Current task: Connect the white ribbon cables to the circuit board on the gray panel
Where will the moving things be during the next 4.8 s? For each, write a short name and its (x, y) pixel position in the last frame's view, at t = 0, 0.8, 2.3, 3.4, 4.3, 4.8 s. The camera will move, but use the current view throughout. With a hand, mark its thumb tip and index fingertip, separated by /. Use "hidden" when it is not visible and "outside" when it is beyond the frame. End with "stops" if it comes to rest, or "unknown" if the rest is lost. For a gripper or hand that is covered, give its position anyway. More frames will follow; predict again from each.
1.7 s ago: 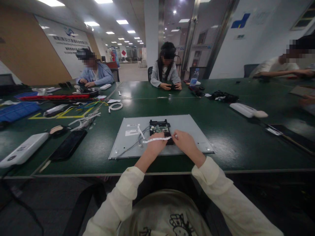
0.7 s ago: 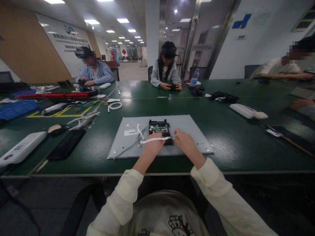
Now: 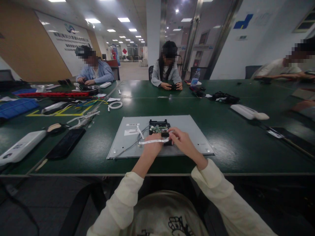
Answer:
white ribbon cable: (154, 141) (167, 114) (167, 121) (166, 116) (166, 123) (167, 123)
left hand: (162, 138)/(159, 139) (161, 138)/(159, 139) (160, 123)/(163, 120) (159, 123)/(159, 111) (160, 124)/(162, 123) (160, 124)/(162, 123)
right hand: (170, 134)/(167, 132) (176, 118)/(176, 117) (172, 125)/(170, 124) (172, 120)/(170, 120) (172, 125)/(169, 125) (171, 125)/(170, 126)

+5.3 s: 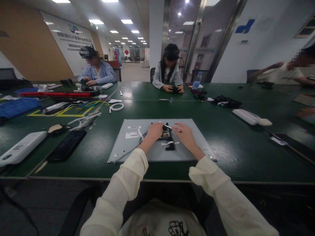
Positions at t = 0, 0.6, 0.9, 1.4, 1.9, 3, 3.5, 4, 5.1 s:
left hand: (161, 127)/(164, 127) (161, 128)/(164, 125) (161, 128)/(164, 124) (161, 128)/(164, 126) (161, 128)/(164, 126) (141, 129)/(140, 130) (141, 129)/(140, 129) (143, 125)/(142, 126) (140, 132)/(141, 130)
right hand: (174, 129)/(171, 130) (175, 129)/(171, 129) (175, 129)/(171, 129) (173, 133)/(171, 133) (173, 135)/(170, 134) (172, 132)/(171, 135) (173, 132)/(170, 133) (159, 136)/(154, 133) (145, 153)/(141, 147)

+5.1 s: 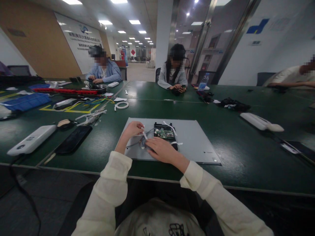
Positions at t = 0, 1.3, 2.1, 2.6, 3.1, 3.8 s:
gray flat panel: (164, 140) (164, 140) (164, 140) (171, 137) (186, 133) (229, 138)
circuit board in black bracket with wires: (164, 133) (164, 133) (164, 133) (169, 129) (183, 124) (222, 128)
white ribbon cable: (145, 136) (145, 136) (143, 131) (149, 127) stops
left hand: (143, 131)/(144, 129) (145, 137)/(147, 135) (142, 133)/(142, 124) (140, 131)/(141, 125) (140, 131)/(141, 126) (141, 132)/(142, 128)
right hand: (148, 152)/(145, 146) (149, 151)/(147, 149) (147, 164)/(142, 148) (150, 152)/(146, 140) (161, 135)/(160, 127) (193, 123)/(196, 118)

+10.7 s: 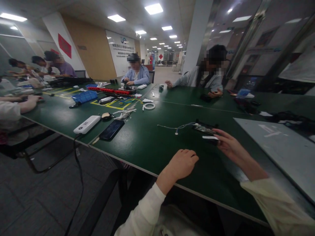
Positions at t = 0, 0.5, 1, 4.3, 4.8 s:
circuit board in black bracket with wires: (205, 130) (192, 137) stops
left hand: (195, 161)/(199, 159) (196, 162)/(200, 162) (203, 155)/(206, 153) (193, 140)/(197, 134) (193, 140)/(197, 134)
right hand: (215, 136)/(212, 131) (199, 141)/(198, 135) (203, 143)/(200, 136) unknown

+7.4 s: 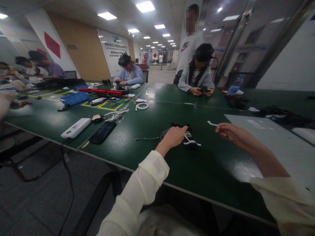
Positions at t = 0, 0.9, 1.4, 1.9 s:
white ribbon cable: (213, 124) (189, 134) (192, 141) (192, 141)
left hand: (184, 135)/(187, 128) (180, 130)/(182, 126) (186, 140)/(182, 135) (184, 139)/(182, 134)
right hand: (220, 126)/(217, 130) (198, 129)/(194, 129) (229, 134)/(234, 131) (228, 134)/(235, 131)

